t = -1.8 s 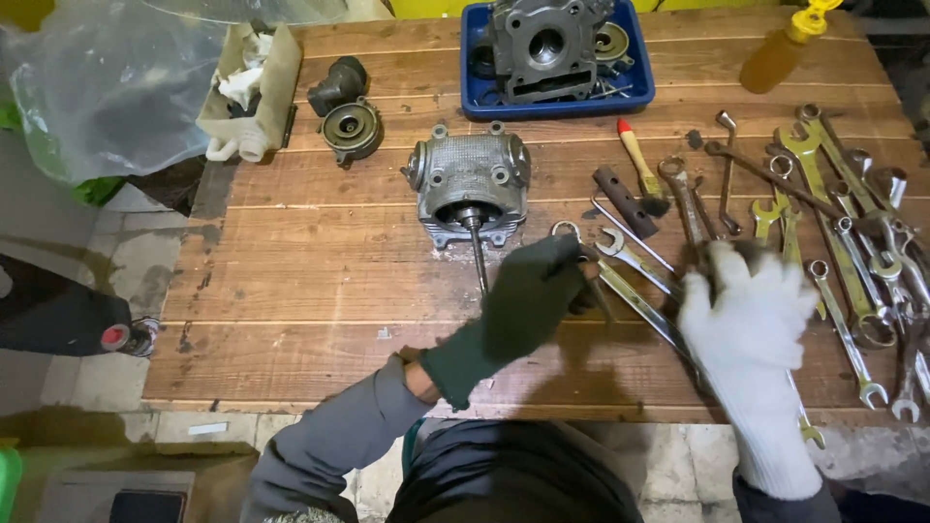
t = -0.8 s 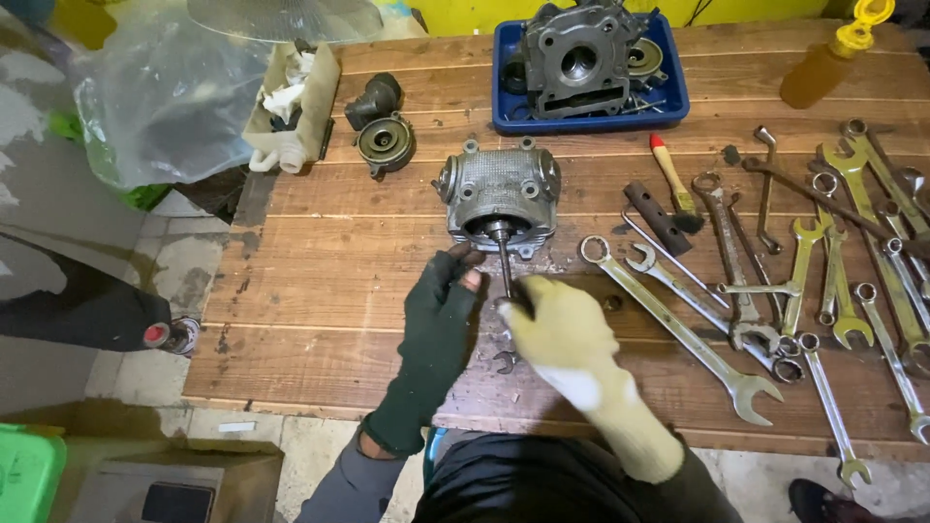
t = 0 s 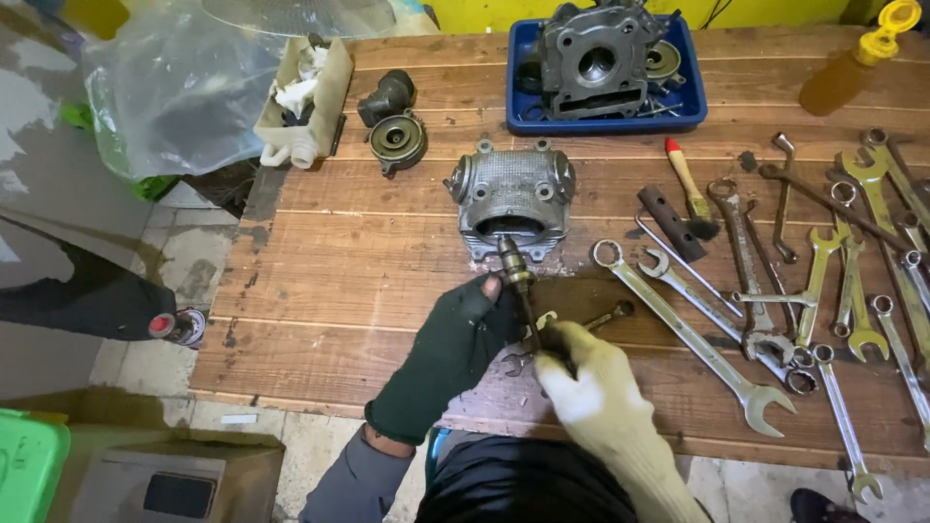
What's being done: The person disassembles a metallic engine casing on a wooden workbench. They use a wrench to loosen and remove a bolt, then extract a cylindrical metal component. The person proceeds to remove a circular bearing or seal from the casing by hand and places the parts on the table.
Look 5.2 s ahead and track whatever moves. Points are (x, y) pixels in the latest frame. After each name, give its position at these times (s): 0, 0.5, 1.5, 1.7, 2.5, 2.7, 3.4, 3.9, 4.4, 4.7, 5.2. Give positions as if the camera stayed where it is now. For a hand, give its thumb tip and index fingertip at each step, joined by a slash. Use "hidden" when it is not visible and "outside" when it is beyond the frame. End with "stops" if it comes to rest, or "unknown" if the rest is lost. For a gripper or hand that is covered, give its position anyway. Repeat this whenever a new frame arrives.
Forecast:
short cylindrical metal camshaft: (511, 261) (479, 258) (467, 261) (468, 259) (459, 258) (460, 258) (459, 259) (356, 175) (358, 146) stops
long dark bolt: (532, 323) (526, 337) (536, 337) (540, 336) (533, 330) (533, 330) (527, 329) (554, 344) (585, 330) (660, 339) (660, 339)
left hand: (492, 280)/(525, 288) (475, 278)/(505, 257) (465, 276)/(494, 259) (465, 275)/(493, 256) (453, 273)/(482, 254) (454, 274)/(484, 255) (452, 275)/(484, 257) (371, 189)/(382, 203) (359, 151)/(354, 165) (372, 163)/(361, 158) (358, 166)/(349, 148)
right hand: (543, 357)/(532, 334) (553, 383)/(534, 388) (588, 380)/(569, 374) (572, 382)/(585, 357) (568, 375)/(567, 344) (568, 371)/(573, 354) (567, 373)/(570, 359) (591, 396)/(603, 392) (623, 391)/(643, 384) (679, 379)/(692, 375) (669, 377)/(687, 363)

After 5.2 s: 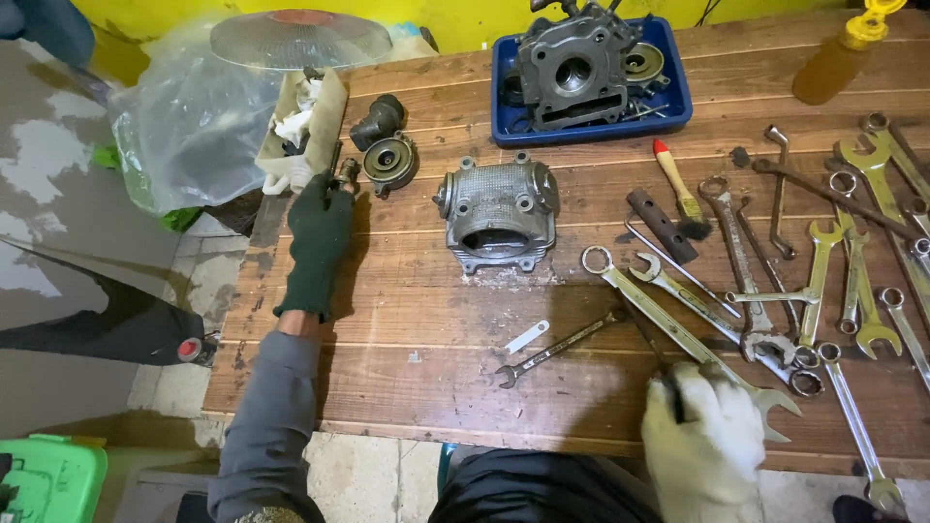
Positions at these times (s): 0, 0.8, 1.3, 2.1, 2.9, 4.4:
left hand: (345, 188)/(338, 171) (451, 252)/(411, 174) (480, 229)/(448, 152) (459, 185)/(458, 145) (439, 187)/(435, 152) (452, 272)/(446, 160)
right hand: (663, 379)/(679, 364) (587, 321)/(622, 265) (522, 232)/(550, 156) (539, 185)/(562, 160) (530, 155)/(556, 149) (531, 204)/(532, 170)

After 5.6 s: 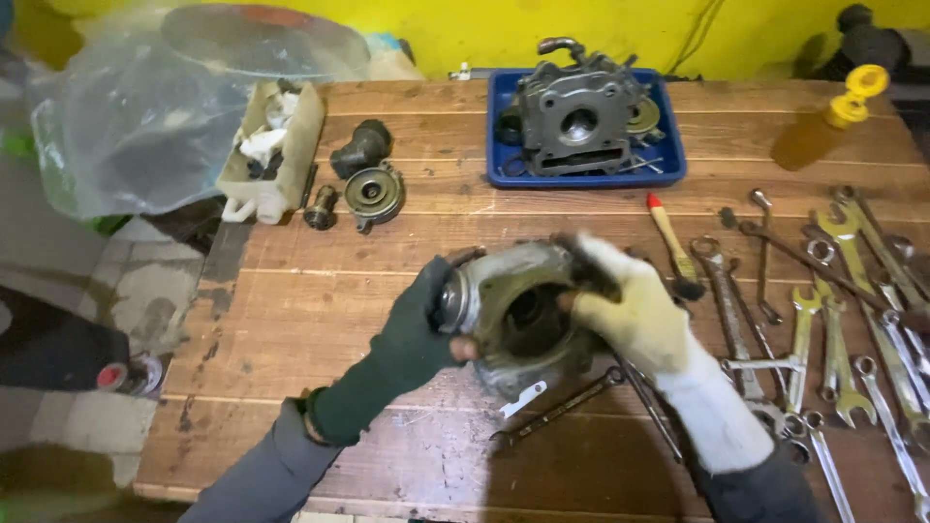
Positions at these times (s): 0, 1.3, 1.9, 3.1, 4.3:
silver finned cylinder head casing: (520, 312) (502, 321) (515, 332) (506, 335) (497, 319)
large combination wrench: (633, 360) (633, 360) (633, 360) (686, 354) (615, 268)
small pale combination wrench: (761, 363) (761, 363) (767, 358) (810, 385) (810, 385)
medium yellowish combination wrench: (799, 357) (799, 357) (808, 335) (810, 369) (810, 369)
left hand: (492, 358)/(475, 248) (459, 319)/(465, 262) (509, 308)/(527, 266) (505, 310)/(520, 278) (528, 358)/(523, 283)
right hand: (559, 307)/(553, 238) (683, 401)/(695, 361) (793, 371)/(814, 362) (711, 401)/(694, 356) (657, 232)/(638, 247)

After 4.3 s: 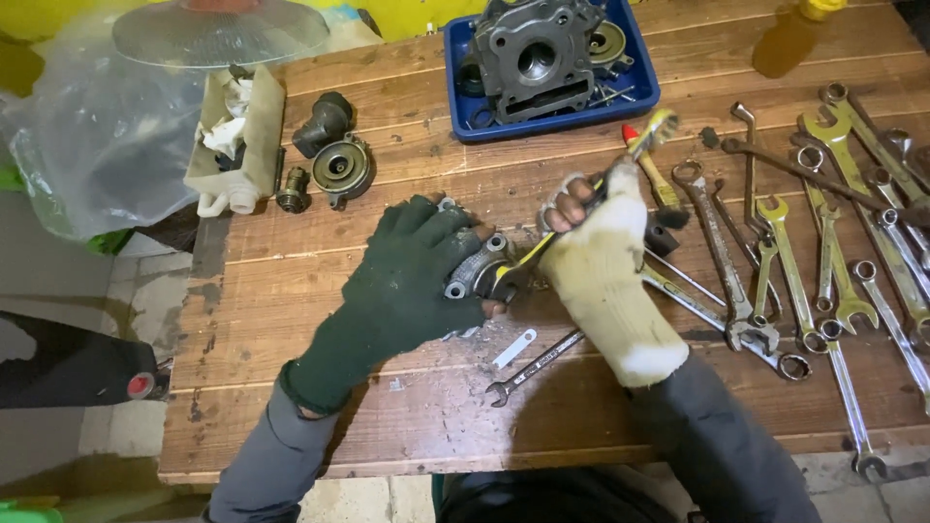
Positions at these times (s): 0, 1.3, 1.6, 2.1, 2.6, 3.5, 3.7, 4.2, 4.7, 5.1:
silver finned cylinder head casing: (468, 273) (448, 221) (465, 268) (479, 272) (484, 269) (468, 285) stops
large combination wrench: (584, 203) (328, 275) (397, 412) (662, 225) (704, 238) (716, 256) stops
left hand: (504, 307)/(489, 232) (470, 278)/(486, 235) (496, 297)/(497, 232) (494, 318)/(490, 254) (498, 291)/(506, 232) (479, 231)/(474, 189) (478, 228)/(474, 188) stops
right hand: (625, 160)/(605, 178) (367, 299)/(359, 290) (371, 449)/(388, 405) (643, 236)/(662, 185) (685, 231)/(695, 193) (496, 312)/(512, 252) (494, 310)/(518, 245) (496, 315)/(515, 256) (497, 317)/(508, 262) (498, 308)/(503, 259)

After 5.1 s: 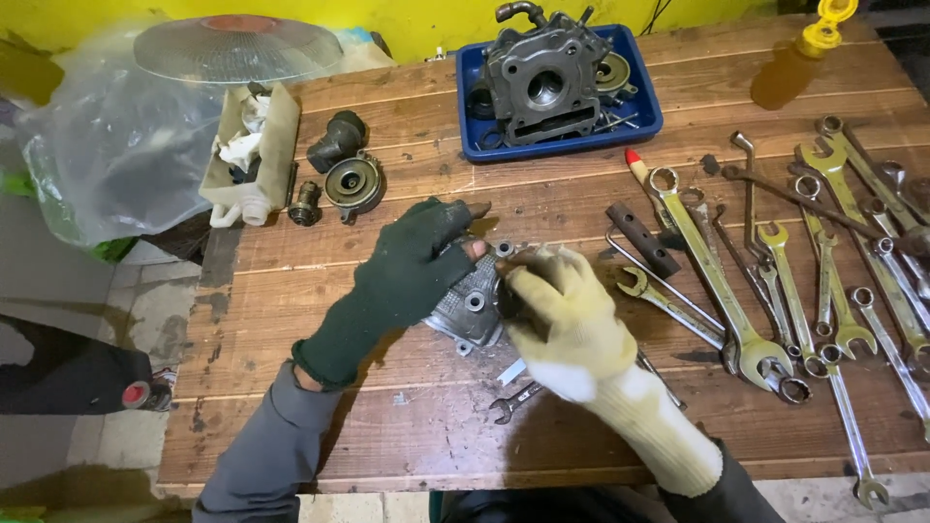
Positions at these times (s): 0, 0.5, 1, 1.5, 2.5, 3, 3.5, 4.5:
silver finned cylinder head casing: (472, 296) (471, 296) (474, 297) (471, 299) (470, 299) (470, 298) (471, 299) (454, 278)
round metal valve cap: (511, 293) (512, 289) (516, 288) (512, 296) (514, 291) (516, 287) (519, 288) (530, 300)
left hand: (484, 238)/(483, 208) (485, 236)/(483, 206) (484, 237)/(484, 207) (484, 242)/(482, 212) (481, 239)/(482, 209) (485, 235)/(481, 211) (484, 238)/(482, 211) (548, 344)/(546, 264)
right hand: (503, 322)/(509, 273) (501, 333)/(527, 270) (501, 330)/(525, 268) (504, 323)/(509, 278) (499, 333)/(527, 267) (501, 323)/(532, 261) (499, 325)/(529, 264) (537, 300)/(530, 253)

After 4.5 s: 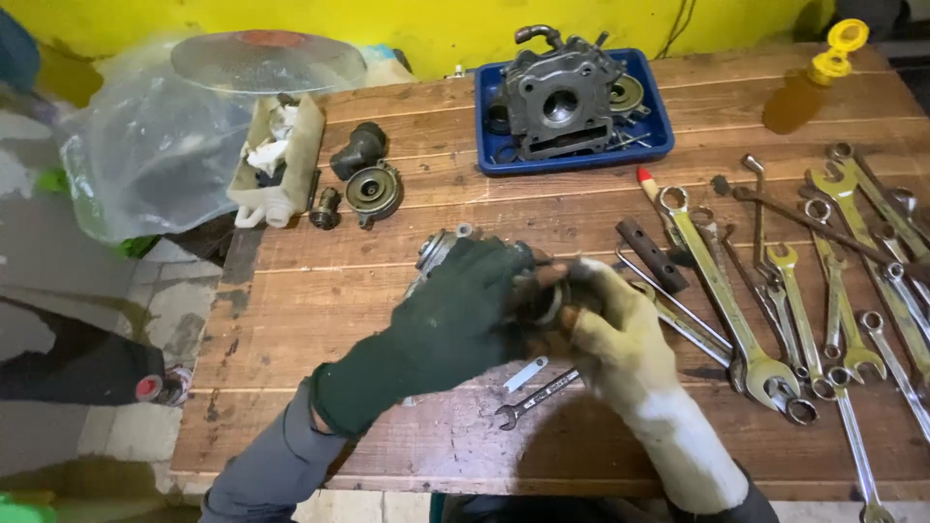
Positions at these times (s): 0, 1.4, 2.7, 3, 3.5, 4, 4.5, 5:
silver finned cylinder head casing: (453, 269) (453, 269) (486, 294) (493, 294) (501, 280) (488, 280) (469, 266) (460, 271)
long dark bolt: hidden (637, 346) (636, 353) (637, 353) (632, 351) (637, 350) (654, 367) (654, 367)
large combination wrench: (722, 292) (722, 292) (722, 292) (722, 292) (722, 292) (722, 292) (713, 277) (709, 267)
round metal valve cap: (541, 302) (365, 247) (355, 248) stops
left hand: (556, 347)/(557, 270) (377, 254)/(363, 238) (449, 330)/(471, 227) (455, 329)/(487, 232) (508, 306)/(460, 233) (456, 328)/(446, 240) (496, 312)/(440, 232) (462, 337)/(456, 228)
right hand: (547, 304)/(542, 259) (656, 383)/(654, 354) (626, 410)/(629, 384) (624, 409)/(625, 386) (616, 412)/(628, 384) (650, 389)/(658, 357) (699, 301)/(730, 273) (694, 290)/(727, 273)

